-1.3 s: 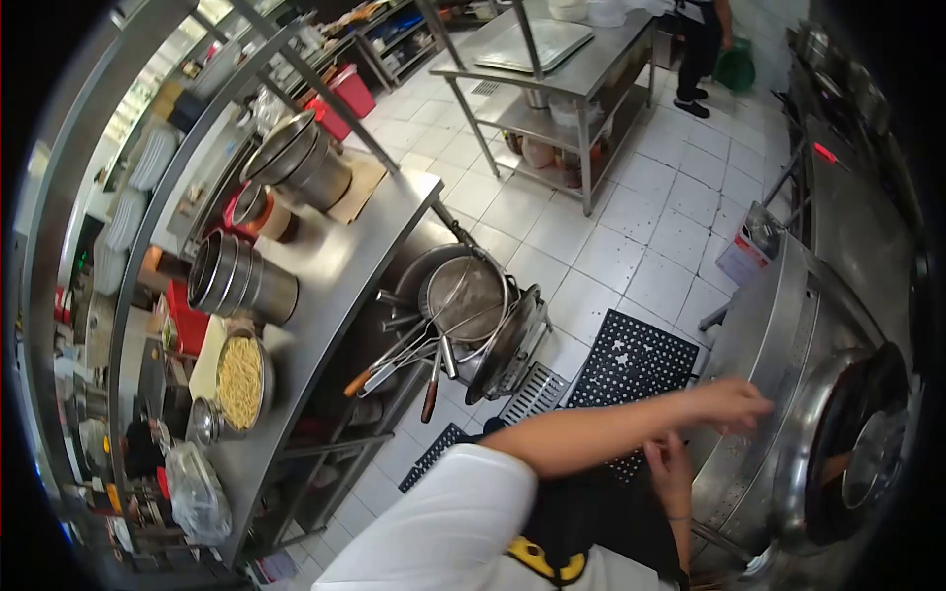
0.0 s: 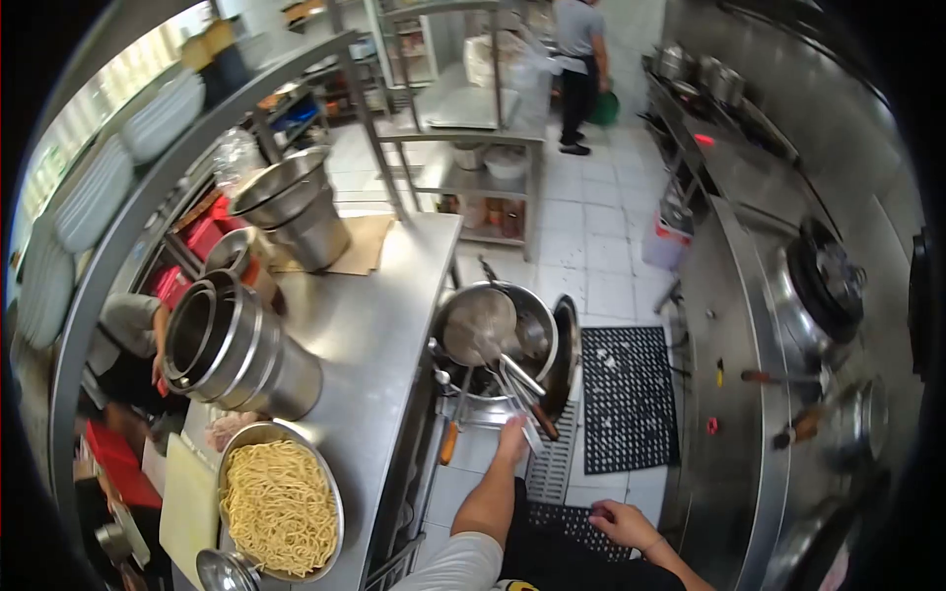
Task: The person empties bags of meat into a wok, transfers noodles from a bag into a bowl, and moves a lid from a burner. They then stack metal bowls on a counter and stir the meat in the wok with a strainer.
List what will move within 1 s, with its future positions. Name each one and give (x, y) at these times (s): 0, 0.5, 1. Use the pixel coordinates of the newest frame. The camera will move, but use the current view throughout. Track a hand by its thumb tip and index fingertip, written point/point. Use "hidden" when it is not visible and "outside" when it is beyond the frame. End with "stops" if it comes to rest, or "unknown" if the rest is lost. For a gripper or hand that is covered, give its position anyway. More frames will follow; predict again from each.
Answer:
round metal mesh strainer with handle: (480, 327) (748, 474) hidden
left hand: (525, 413)/(529, 414) (641, 465)/(642, 455) outside
right hand: (591, 521)/(595, 509) (641, 533)/(639, 519) unknown

